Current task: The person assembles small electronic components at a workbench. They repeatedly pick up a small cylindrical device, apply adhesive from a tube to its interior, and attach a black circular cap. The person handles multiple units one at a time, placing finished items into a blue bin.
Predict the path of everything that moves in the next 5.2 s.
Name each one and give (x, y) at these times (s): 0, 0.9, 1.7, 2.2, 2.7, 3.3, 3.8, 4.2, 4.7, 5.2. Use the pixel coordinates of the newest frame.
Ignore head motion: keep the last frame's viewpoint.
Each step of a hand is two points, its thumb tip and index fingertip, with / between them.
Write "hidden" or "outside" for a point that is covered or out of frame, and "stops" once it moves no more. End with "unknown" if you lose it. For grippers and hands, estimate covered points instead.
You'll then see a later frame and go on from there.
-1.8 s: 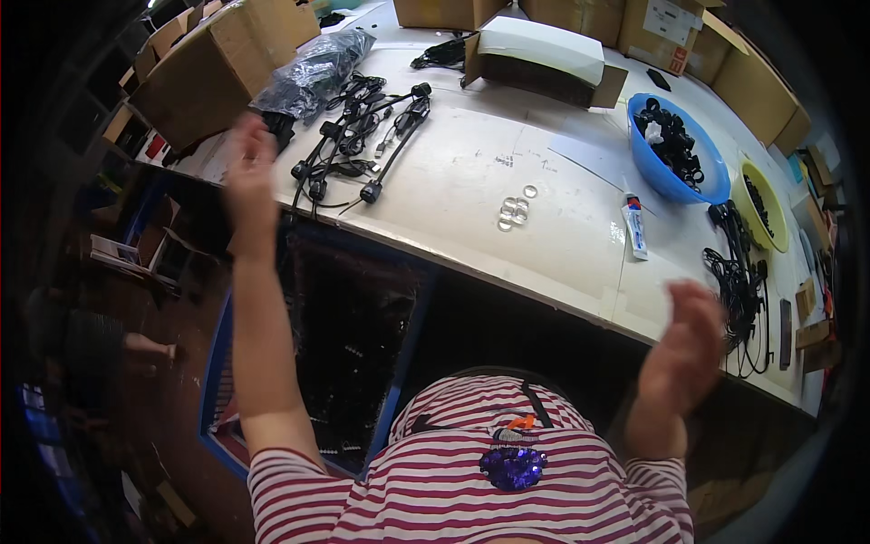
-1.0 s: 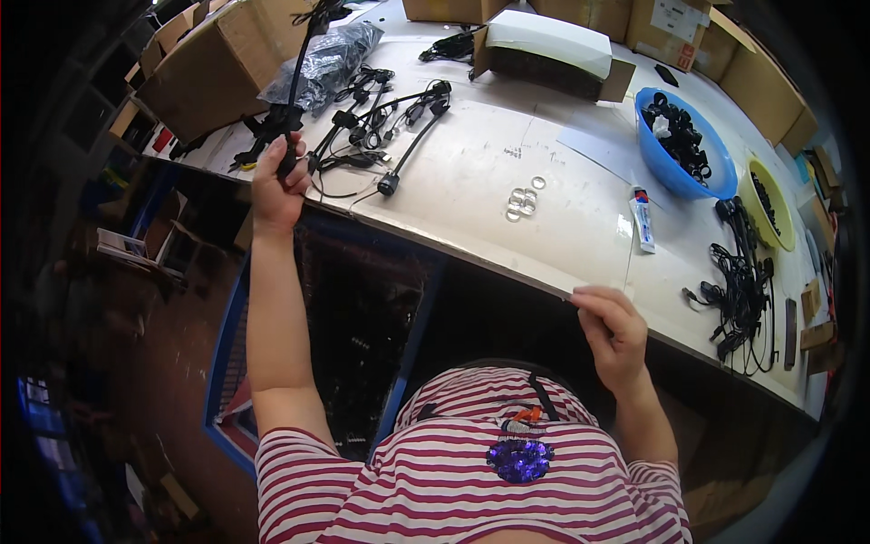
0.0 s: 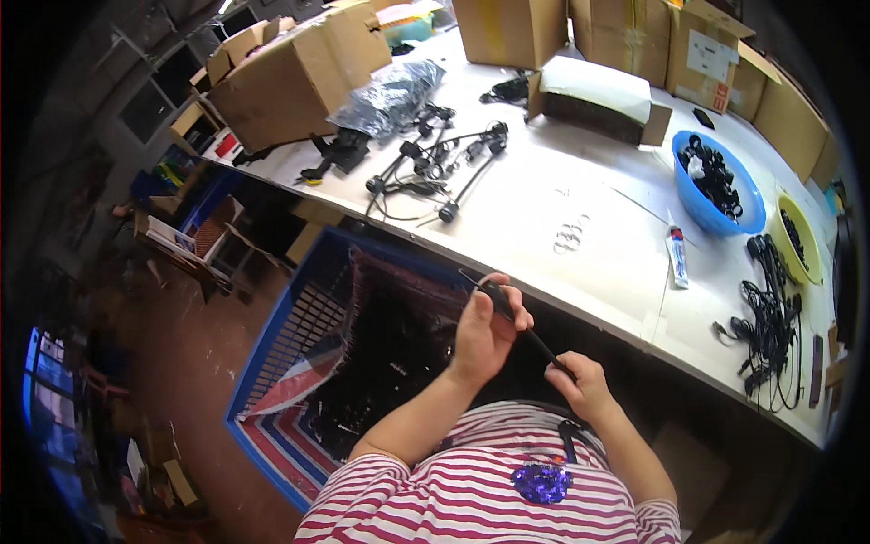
black gooseneck lamp with cable: (534, 340) (491, 337) (565, 374) (567, 378) (542, 363) (560, 363) (553, 380) (555, 382) (556, 389) (559, 382)
left hand: (474, 295)/(506, 275) (448, 309)/(469, 265) (579, 389)/(594, 363) (575, 389)/(586, 378) (533, 349)/(540, 335) (551, 348)/(551, 365) (547, 379)/(542, 381) (546, 383)/(546, 379) (551, 388)/(548, 388) (554, 377)/(556, 377)
right hand: (546, 380)/(555, 363) (554, 377)/(556, 362) (574, 373)/(573, 363) (572, 358)/(568, 358) (577, 361)/(574, 362) (573, 379)/(576, 374) (571, 390)/(574, 383) stops

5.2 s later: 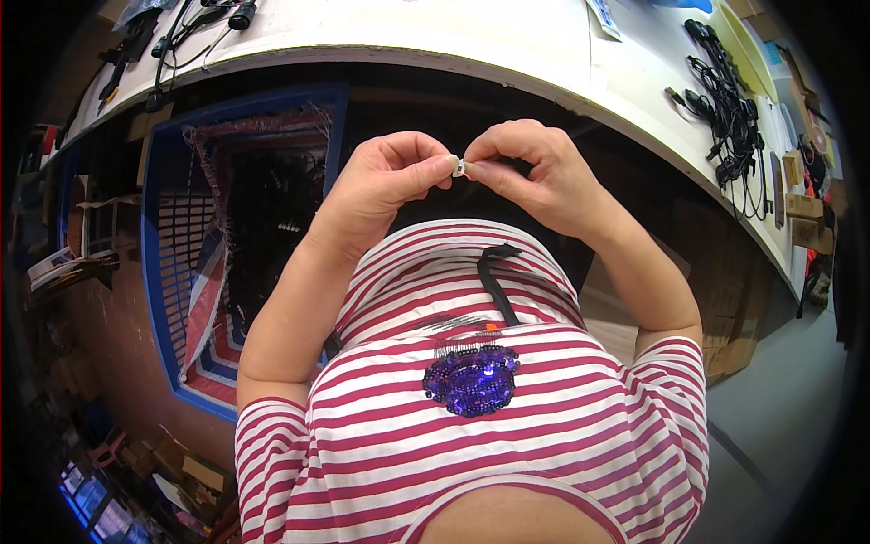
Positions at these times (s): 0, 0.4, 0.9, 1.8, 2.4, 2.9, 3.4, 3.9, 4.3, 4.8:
black gooseneck lamp with cable: (459, 170) (461, 154) (460, 136) (453, 133) (467, 156) (412, 115) (427, 81) (449, 108) (463, 111) (465, 108)
white adhesive tube: (604, 16) (604, 16) (604, 16) (604, 16) (604, 16) (604, 16) (570, 30) (512, 154) (517, 169) (517, 168)
left hand: (448, 163)/(452, 163) (453, 153)/(453, 155) (449, 138)/(449, 145) (445, 134)/(447, 141) (491, 192)/(474, 119) (446, 126)/(438, 114) (480, 93)/(470, 80) (502, 125)/(499, 105) (513, 136)/(505, 118) (515, 135)/(506, 118)
right hand: (476, 170)/(475, 166) (477, 160)/(478, 149) (479, 156)/(480, 146) (477, 151)/(470, 143) (488, 96)/(477, 97) (562, 52)/(556, 30) outside/(565, 7) (509, 111)/(526, 116) (510, 126)/(525, 134) (510, 123)/(527, 134)

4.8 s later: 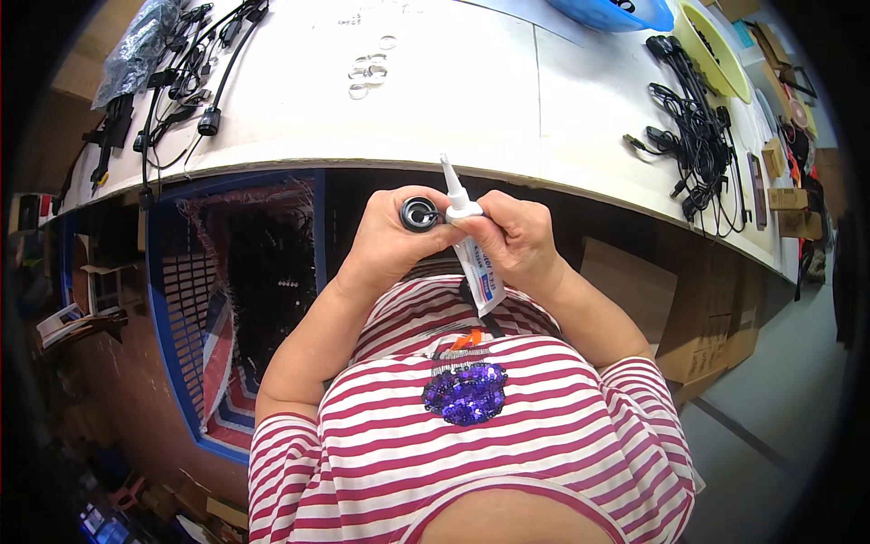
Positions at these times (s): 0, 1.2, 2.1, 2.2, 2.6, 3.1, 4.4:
white adhesive tube: (474, 254) (550, 261) (500, 286) (504, 285) (504, 269) (495, 270) (527, 287)
left hand: (465, 234)/(457, 216) (453, 224)/(444, 222) (453, 236)/(450, 221) (454, 237)/(452, 220) (450, 228)/(446, 213) (445, 226)/(443, 212) (445, 236)/(456, 225)
right hand: (462, 220)/(479, 226) (522, 212)/(505, 237) (449, 245)/(466, 269) (448, 244)/(469, 269) (449, 235)/(464, 263) (444, 231)/(456, 261) (485, 261)/(519, 243)

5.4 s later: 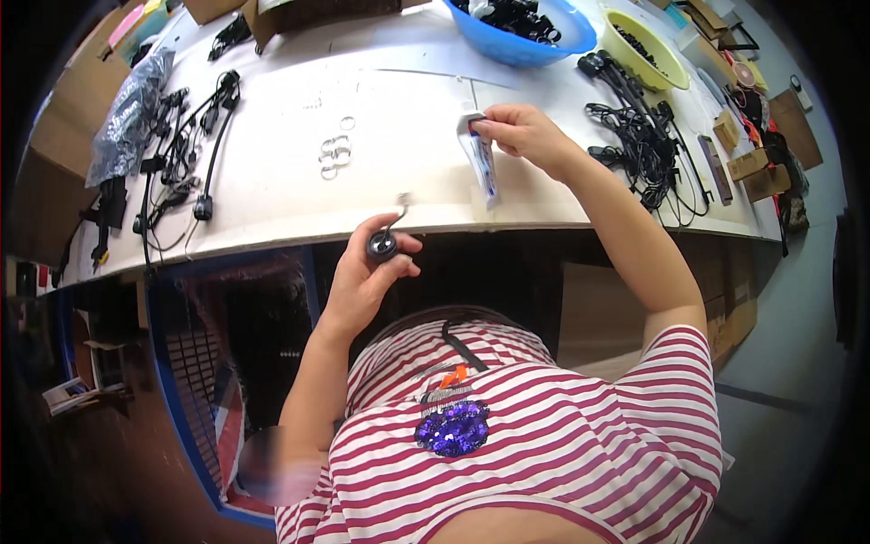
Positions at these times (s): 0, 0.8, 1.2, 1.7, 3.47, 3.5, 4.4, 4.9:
black gooseneck lamp with cable: (382, 246) (377, 255) (391, 247) (412, 265) (370, 226) (372, 225) (354, 236) (360, 233)
white adhesive tube: (480, 158) (463, 103) stops
small clear round lens: (341, 156) (341, 156) (341, 156) (341, 156) (374, 218) (376, 218) (354, 230) (360, 227)
left hand: (403, 257)/(398, 220) (408, 280)/(387, 218) (410, 272)/(388, 210) (431, 292)/(420, 231) (375, 238)/(389, 228) (379, 239)/(391, 228) (365, 249)/(376, 231) (367, 244)/(380, 229)
right hand: (475, 128)/(473, 140) (442, 309)/(429, 282) (422, 297)/(417, 292) (411, 302)/(419, 306) (390, 222)/(375, 203) (392, 223)/(376, 204) (505, 41)/(506, 26) (496, 19)/(489, 16)

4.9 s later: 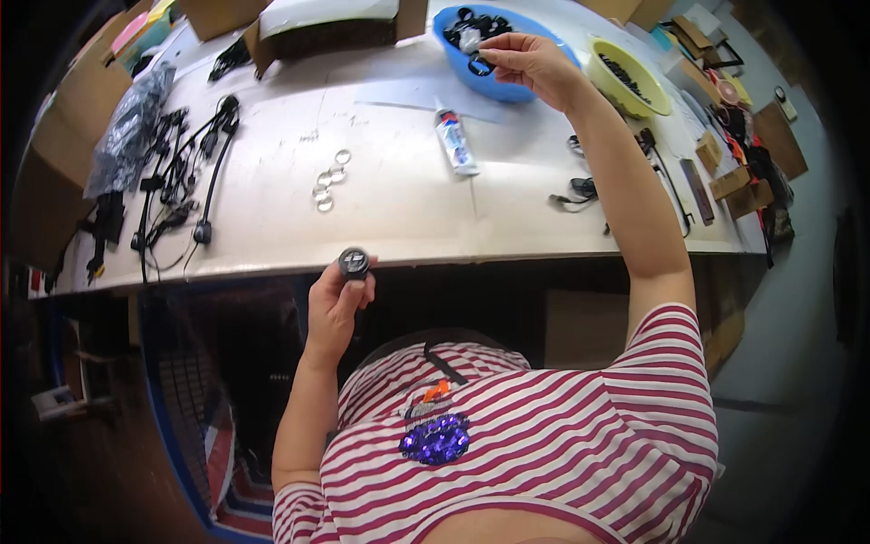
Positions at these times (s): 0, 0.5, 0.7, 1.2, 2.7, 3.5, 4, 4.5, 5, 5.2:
black gooseneck lamp with cable: (355, 265) (357, 273) (362, 269) (385, 268) (429, 279) (383, 262) (719, 164) (704, 137) (680, 130) (631, 122)
black ring cap: (480, 64) (403, 186) (406, 185) (391, 261) (442, 263) (320, 218) hidden hidden hidden (603, 80)
left hand: (362, 276)/(373, 261) (363, 286)/(377, 267) (369, 284)/(380, 262) (391, 287)/(397, 274) (433, 297)/(434, 274) (343, 254)/(368, 225) (447, 450)/(449, 392) outside (521, 501)/(465, 517) (444, 459)/(432, 466)
right hand: (486, 56)/(480, 53) (400, 171)/(403, 167) (406, 191)/(398, 166) (402, 275)/(375, 250) (439, 297)/(446, 259) (416, 303)/(414, 269) (712, 95)/(673, 73) unknown

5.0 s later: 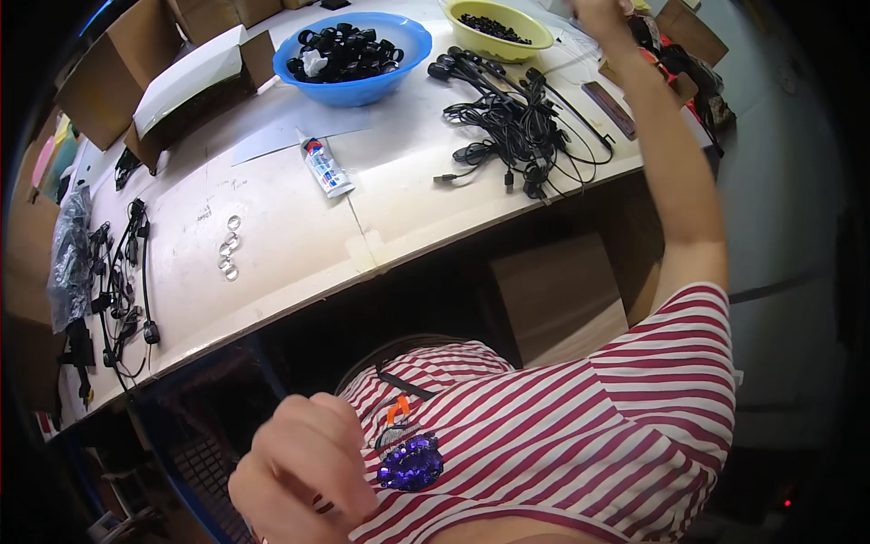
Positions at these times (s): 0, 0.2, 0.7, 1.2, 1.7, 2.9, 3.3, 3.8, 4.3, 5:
black gooseneck lamp with cable: (557, 54) (505, 68) (492, 69) (482, 76) stops
black gooseneck lamp with cable: (144, 280) (144, 280) (144, 280) (149, 270) (100, 285) (255, 373) (280, 387) (296, 406) (324, 377) (314, 370)
left hand: (350, 525)/(336, 536) (336, 483)/(313, 492) (252, 374)/(248, 355) (165, 299)/(151, 302) (114, 305)/(119, 296) (191, 396)/(196, 373) (203, 436)/(206, 370) (246, 403)/(245, 362) (353, 363)/(335, 336) (309, 372)/(310, 371)
right hand: outside (529, 72)/(520, 63) (509, 77)/(511, 63) (277, 233)/(264, 224) (277, 229)/(268, 229) (316, 332)/(312, 317) (343, 358)/(349, 359) (341, 362)/(322, 336) (296, 373)/(298, 363) (322, 361)/(331, 356)

